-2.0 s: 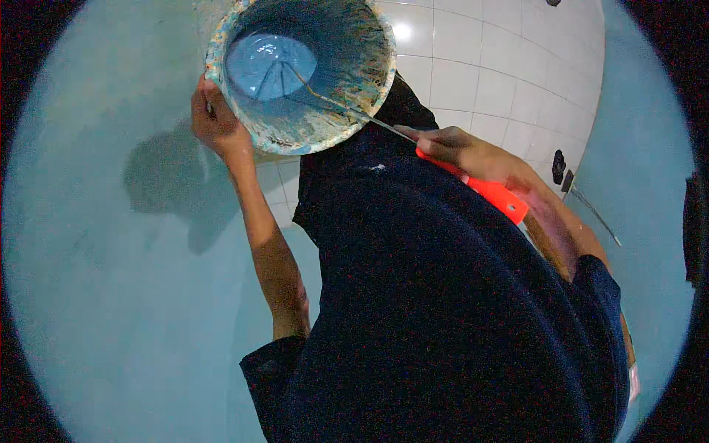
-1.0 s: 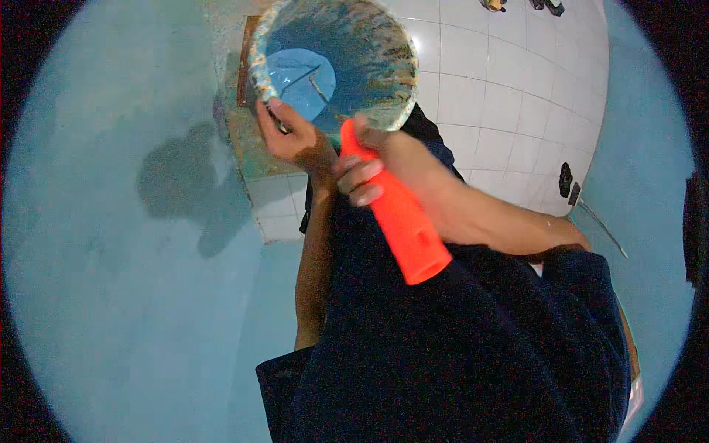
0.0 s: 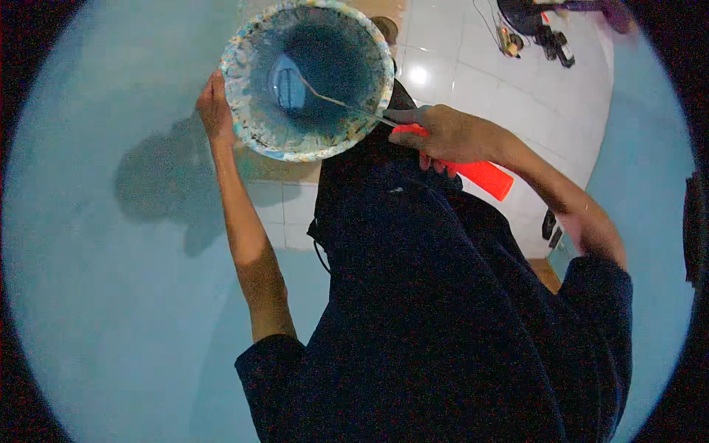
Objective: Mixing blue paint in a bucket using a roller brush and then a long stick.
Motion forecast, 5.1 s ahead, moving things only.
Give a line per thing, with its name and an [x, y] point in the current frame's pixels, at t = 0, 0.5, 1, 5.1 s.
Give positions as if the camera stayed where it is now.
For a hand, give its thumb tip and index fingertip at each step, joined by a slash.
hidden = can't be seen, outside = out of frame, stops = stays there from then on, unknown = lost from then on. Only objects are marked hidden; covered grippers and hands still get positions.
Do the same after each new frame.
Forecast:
paint roller with orange handle: [397, 128] [419, 104] stops
left hand: [218, 73]/[221, 71] [215, 76]/[227, 71] [292, 213]/[297, 210] unknown
right hand: [395, 141]/[383, 119] [455, 59]/[440, 60] [486, 174]/[484, 170] unknown

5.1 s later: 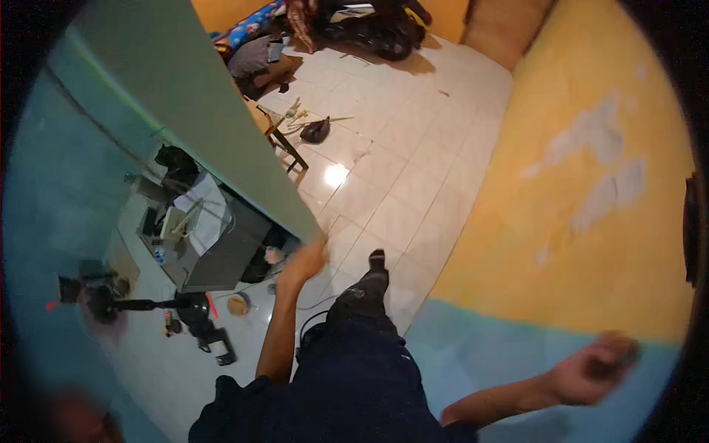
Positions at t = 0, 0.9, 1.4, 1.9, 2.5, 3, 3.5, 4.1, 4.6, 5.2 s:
long white stick: [329, 120] [329, 120] [329, 120] [315, 126] [318, 123] [331, 90] [335, 109] [366, 187] [321, 276] [275, 300]
left hand: [325, 257]/[322, 243] [339, 203]/[341, 208] [343, 158]/[346, 163] [384, 180]/[387, 173] [403, 130]/[412, 140] [425, 106]/[423, 109] [450, 129]/[447, 133] [451, 175]/[447, 179] [422, 255]/[419, 257] [369, 413]/[369, 408]
right hand: [622, 370]/[626, 355] [440, 109]/[442, 114] [424, 111]/[427, 112] [342, 120]/[346, 121] [336, 117]/[335, 117] [347, 76]/[348, 76] [352, 90]/[351, 91] [362, 157]/[359, 158] [330, 238]/[324, 244] [299, 300]/[297, 293]

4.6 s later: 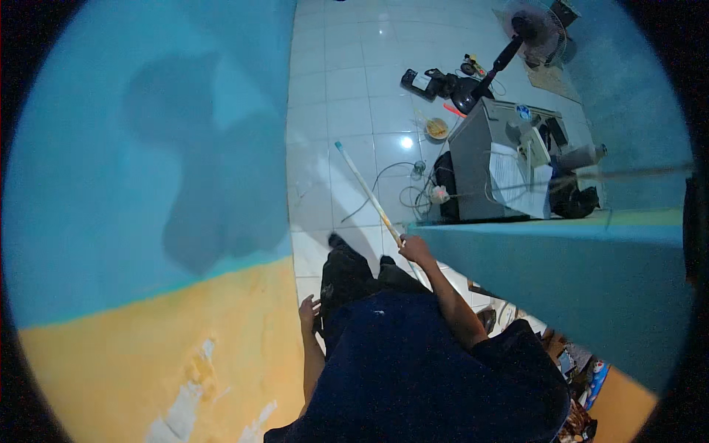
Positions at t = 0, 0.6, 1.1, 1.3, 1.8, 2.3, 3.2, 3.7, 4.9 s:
paint roller with orange handle: hidden hidden hidden outside outside outside outside outside [562, 3]
long white stick: [381, 213] [403, 164] [395, 113] [414, 48] [405, 33] [435, 25] outside [569, 4] [542, 15]
left hand: [310, 298]/[313, 294] [248, 132]/[252, 135] [283, 62]/[286, 67] [290, 47]/[292, 52] outside outside outside outside outside/[566, 2]
right hand: [400, 251]/[401, 242] [382, 177]/[388, 181] [381, 122]/[384, 127] [399, 52]/[405, 53] [393, 28]/[396, 31] [434, 16]/[433, 20] outside outside [547, 14]/[547, 15]

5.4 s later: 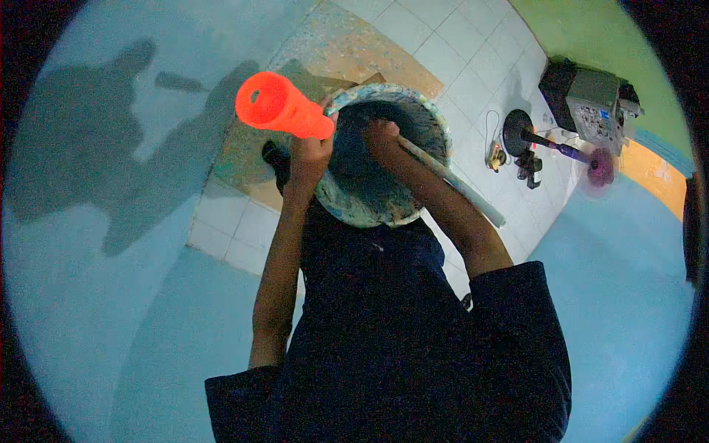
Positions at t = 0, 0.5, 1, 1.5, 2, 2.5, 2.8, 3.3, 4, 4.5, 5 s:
paint roller with orange handle: [321, 126] [315, 140] [307, 139] [305, 140] [301, 144] [306, 154] [297, 157] [285, 158] [290, 150] [282, 152] [286, 135]
long white stick: [419, 154] [416, 162] [402, 178] [399, 185] [398, 185] [420, 176] [416, 170] [406, 161] [403, 188] [385, 192] [405, 187]
left hand: [335, 122]/[329, 102] [328, 126]/[320, 110] [326, 123]/[316, 108] [321, 123]/[311, 110] [320, 125]/[312, 110] [324, 131]/[316, 114] [326, 128]/[320, 113] [317, 130]/[313, 117] [321, 128]/[316, 114] [319, 131]/[312, 114] [313, 140]/[301, 121]
right hand: [367, 136]/[372, 134] [376, 152]/[379, 148] [375, 174]/[378, 169] [370, 184]/[373, 177] [341, 172]/[343, 170] [368, 172]/[369, 169] [370, 174]/[372, 171] [367, 141]/[366, 135] [368, 181]/[371, 179] [333, 171]/[335, 167] [354, 176]/[354, 170]

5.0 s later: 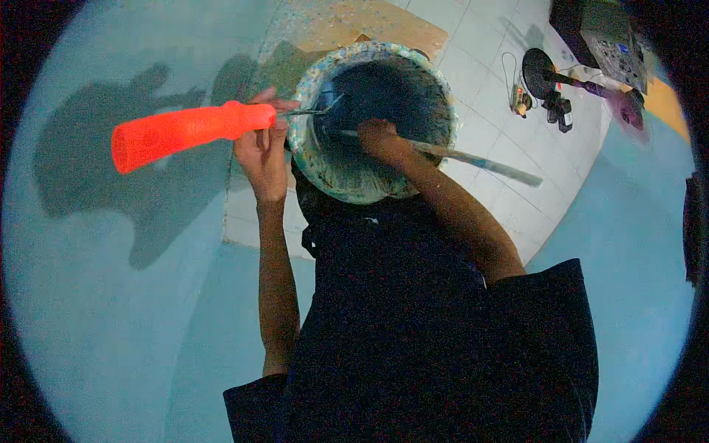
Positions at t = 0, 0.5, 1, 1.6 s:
paint roller with orange handle: [264, 115] [268, 106] [258, 161] [252, 219]
long white stick: [427, 147] [438, 124] [433, 138] [411, 162]
left hand: [288, 115]/[273, 97] [272, 112]/[281, 96] [260, 166]/[275, 146] [261, 225]/[263, 205]
right hand: [367, 141]/[368, 135] [375, 124]/[376, 121] [380, 110]/[383, 107] [355, 143]/[357, 142]

